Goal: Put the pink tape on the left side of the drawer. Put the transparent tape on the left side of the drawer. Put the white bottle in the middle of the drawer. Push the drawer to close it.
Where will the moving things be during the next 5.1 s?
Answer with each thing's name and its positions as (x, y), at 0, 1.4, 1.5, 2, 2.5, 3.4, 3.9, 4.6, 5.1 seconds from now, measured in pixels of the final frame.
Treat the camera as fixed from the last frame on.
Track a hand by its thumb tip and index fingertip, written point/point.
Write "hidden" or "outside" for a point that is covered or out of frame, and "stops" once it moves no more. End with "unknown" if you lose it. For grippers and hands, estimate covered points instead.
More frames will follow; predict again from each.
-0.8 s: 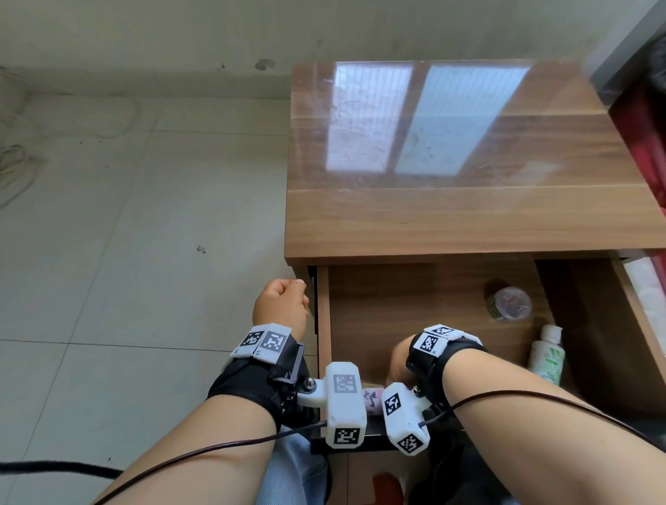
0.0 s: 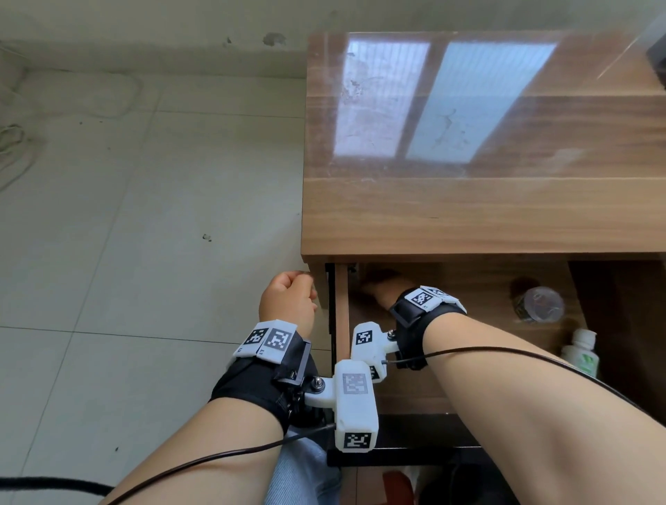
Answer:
transparent tape roll: (540, 305) (444, 274) (412, 272) (387, 273) (392, 271) stops
white bottle with green label: (580, 359) (580, 359) (580, 359) (580, 359) (602, 363) (482, 295) (433, 282) (510, 376) (510, 376)
wooden drawer with black front: (505, 354) (505, 354) (505, 354) (505, 354) (505, 354) (505, 354) (505, 354) (505, 354) (538, 373)
left hand: (306, 279)/(316, 280) (330, 273)/(341, 279) (327, 274)/(338, 279) (324, 274)/(333, 279) (361, 273)/(373, 278) (376, 273)/(386, 278) (361, 270)/(371, 276) (380, 290)/(394, 303) (410, 340)/(426, 360)
right hand: (359, 283)/(368, 286) (405, 307)/(411, 307) (387, 310)/(387, 327) (391, 308)/(407, 291) (510, 362)/(522, 360) (438, 325)/(442, 297) (402, 314)/(402, 278) (468, 355)/(474, 354) (531, 420)/(541, 442)

